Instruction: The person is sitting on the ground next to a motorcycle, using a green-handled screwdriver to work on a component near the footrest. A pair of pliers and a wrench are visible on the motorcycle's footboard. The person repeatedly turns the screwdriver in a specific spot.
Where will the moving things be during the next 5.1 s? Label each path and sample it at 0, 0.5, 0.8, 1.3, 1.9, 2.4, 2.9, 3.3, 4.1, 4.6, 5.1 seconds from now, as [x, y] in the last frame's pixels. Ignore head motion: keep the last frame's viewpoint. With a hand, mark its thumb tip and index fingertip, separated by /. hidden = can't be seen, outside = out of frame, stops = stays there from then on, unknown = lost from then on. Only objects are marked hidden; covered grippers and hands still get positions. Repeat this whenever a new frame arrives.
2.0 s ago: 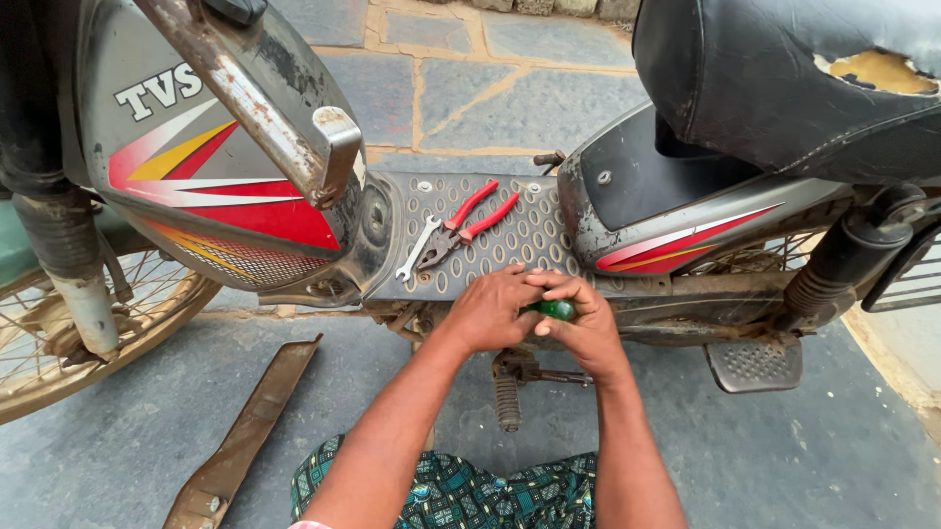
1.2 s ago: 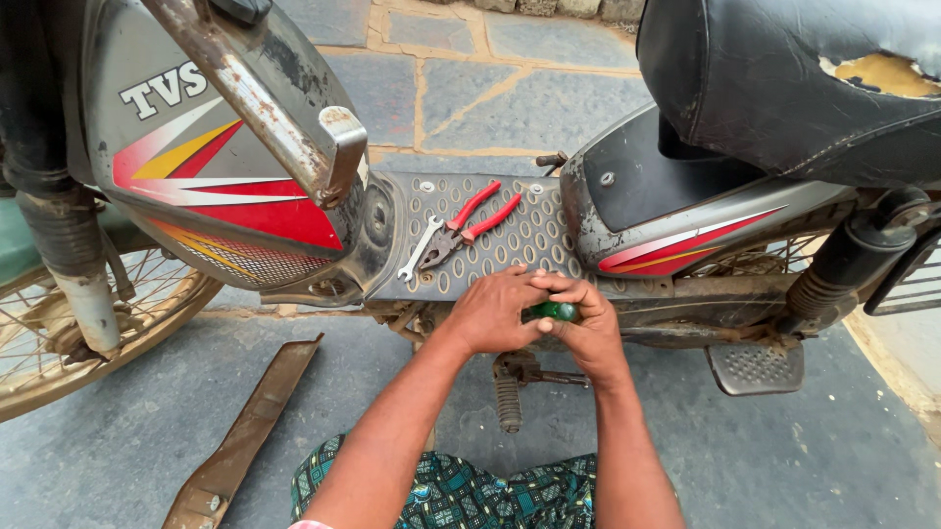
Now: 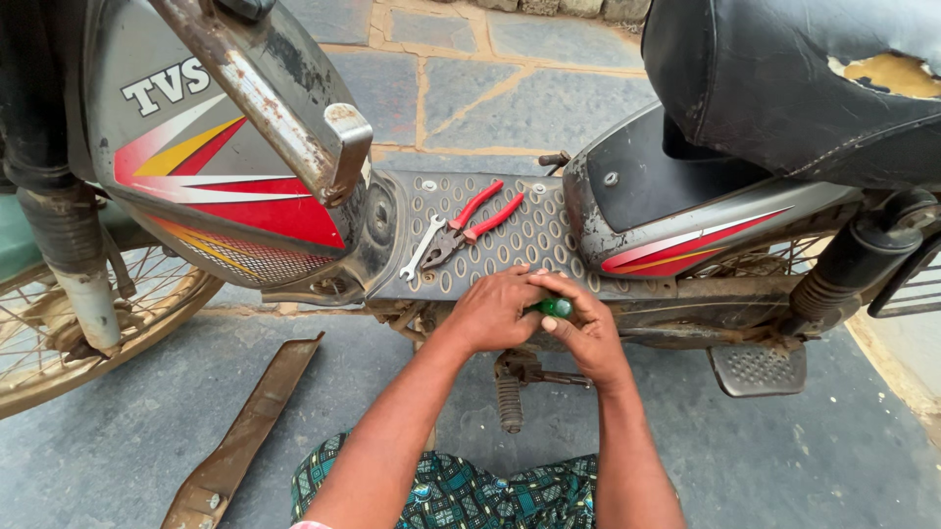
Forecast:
right hand: [543, 326]/[542, 288] [542, 324]/[540, 296] [540, 331]/[551, 303] [547, 325]/[545, 289] [541, 329]/[558, 302] [542, 331]/[556, 305] [542, 333]/[556, 301] [545, 327]/[561, 298] [543, 329]/[559, 301] [531, 321]/[549, 302] [536, 323]/[542, 301]

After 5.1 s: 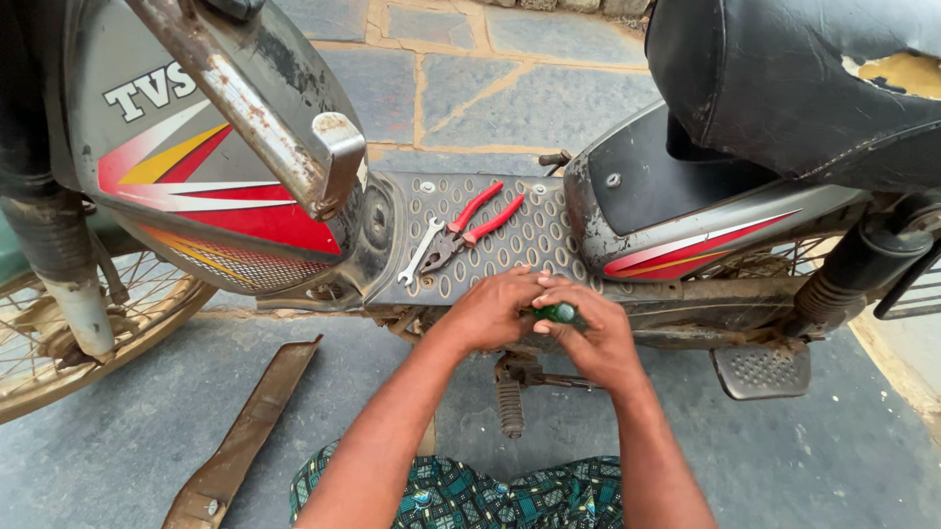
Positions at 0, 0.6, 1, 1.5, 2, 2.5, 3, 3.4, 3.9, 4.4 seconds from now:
green-handled screwdriver: [554, 313] [560, 322] [565, 314] [564, 315] [562, 313] [571, 309] [573, 310] [565, 309] stops
left hand: [537, 326]/[552, 298] [547, 326]/[553, 295] [548, 316]/[556, 296] [550, 322]/[554, 296] [550, 316]/[560, 291] stops
right hand: [536, 326]/[541, 303] [536, 332]/[555, 316] [561, 330]/[551, 302] [552, 332]/[566, 310] [559, 331]/[551, 306] [556, 329]/[563, 303] [555, 332]/[554, 303] stops

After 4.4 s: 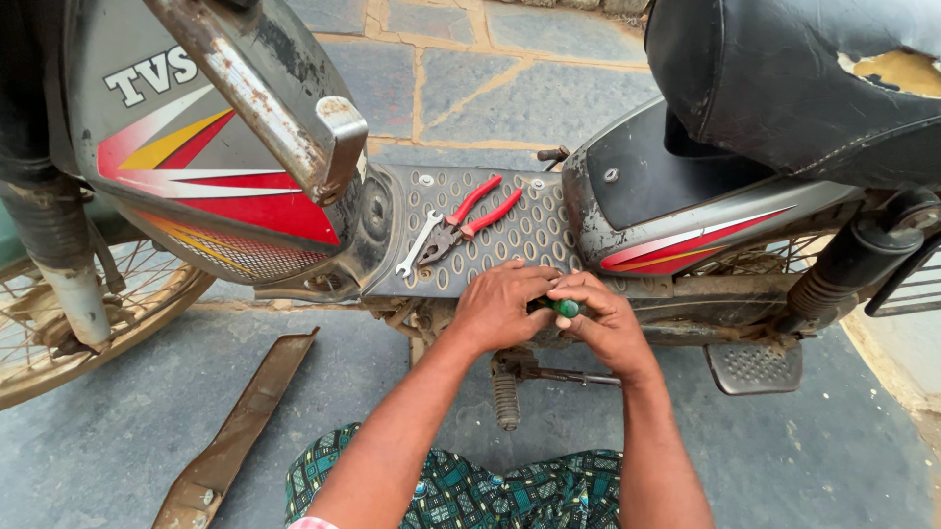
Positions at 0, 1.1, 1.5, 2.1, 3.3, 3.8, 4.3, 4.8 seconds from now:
green-handled screwdriver: [563, 307] [561, 306] [569, 307] [566, 308] [569, 321] [569, 322] [569, 320] [555, 325]
left hand: [553, 312]/[559, 286] [554, 315]/[557, 283] [552, 319]/[557, 288] [552, 318]/[556, 290] [556, 331]/[550, 299] [552, 325]/[550, 297] [552, 322]/[559, 294] [545, 325]/[556, 298]
right hand: [558, 325]/[552, 298] [547, 321]/[562, 297] [557, 324]/[571, 298] [556, 326]/[572, 303] [557, 344]/[558, 319] [552, 342]/[556, 319] [563, 333]/[563, 311] [549, 339]/[542, 314]

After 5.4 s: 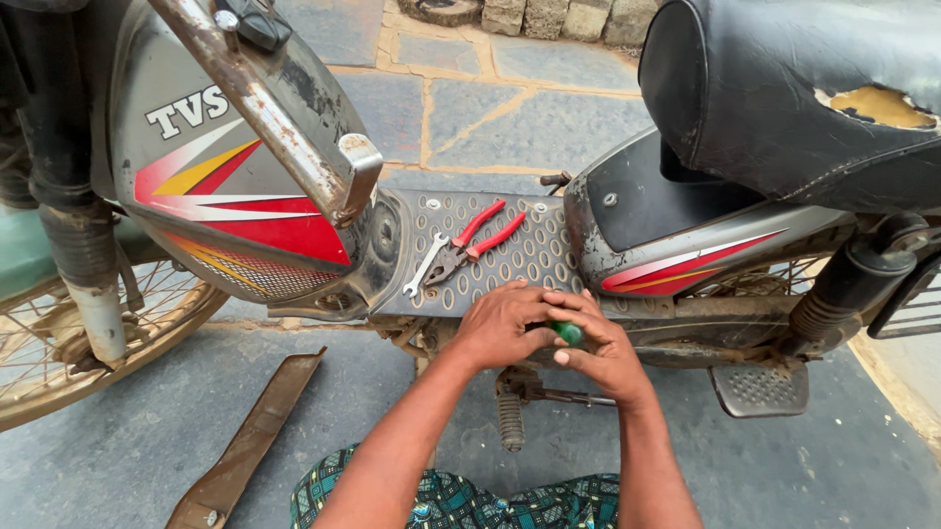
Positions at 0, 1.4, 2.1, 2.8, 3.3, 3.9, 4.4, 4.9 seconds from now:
right hand: [556, 360]/[548, 317] [556, 356]/[557, 333] [557, 353]/[559, 329] [546, 343]/[545, 320] [549, 350]/[553, 325] [569, 334]/[568, 307] [558, 347]/[561, 326] [550, 356]/[564, 338]

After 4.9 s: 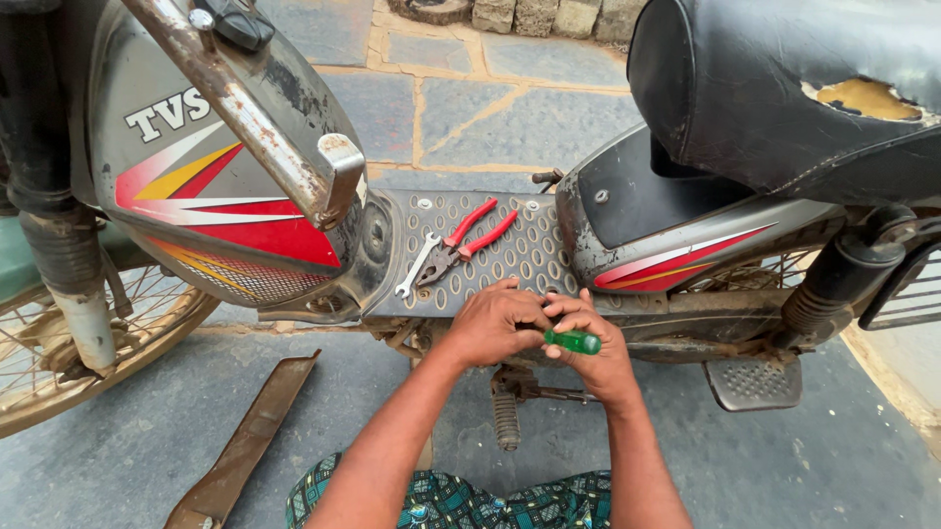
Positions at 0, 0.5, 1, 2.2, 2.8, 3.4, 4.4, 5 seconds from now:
green-handled screwdriver: [572, 341] [571, 346] [554, 347] [552, 344] [538, 347] [535, 344] [518, 336] hidden
left hand: [543, 344]/[548, 329] [540, 345]/[544, 335] [530, 352]/[540, 332] [529, 355]/[536, 321] [524, 352]/[535, 319] [525, 350]/[533, 320] [522, 348]/[530, 307] [525, 351]/[533, 326]
right hand: [545, 355]/[558, 337] [541, 363]/[542, 340] [524, 359]/[526, 337] [525, 359]/[555, 339] [523, 358]/[526, 307] [522, 355]/[535, 301] [519, 343]/[532, 330] [496, 351]/[502, 337]

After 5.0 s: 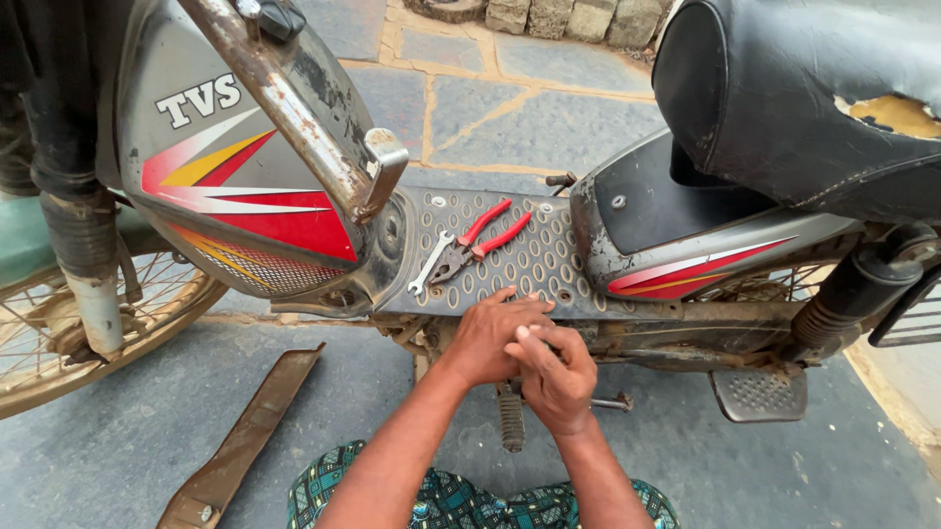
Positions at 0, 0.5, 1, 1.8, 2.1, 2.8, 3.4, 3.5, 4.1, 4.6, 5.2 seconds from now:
left hand: [538, 349]/[548, 324] [536, 354]/[554, 311] [539, 354]/[555, 321] [549, 356]/[550, 315] [547, 341]/[559, 301] [545, 331]/[563, 306] [560, 329]/[563, 305] [560, 333]/[563, 303] [559, 338]/[565, 310] stops
right hand: [512, 348]/[520, 334] [511, 357]/[504, 340] [509, 352]/[522, 339] [568, 327]/[579, 302] [548, 330]/[574, 297] [562, 326]/[587, 308] [547, 330]/[562, 313] [560, 347]/[563, 315] [559, 355]/[562, 319] [561, 357]/[562, 320] [565, 350]/[562, 325]

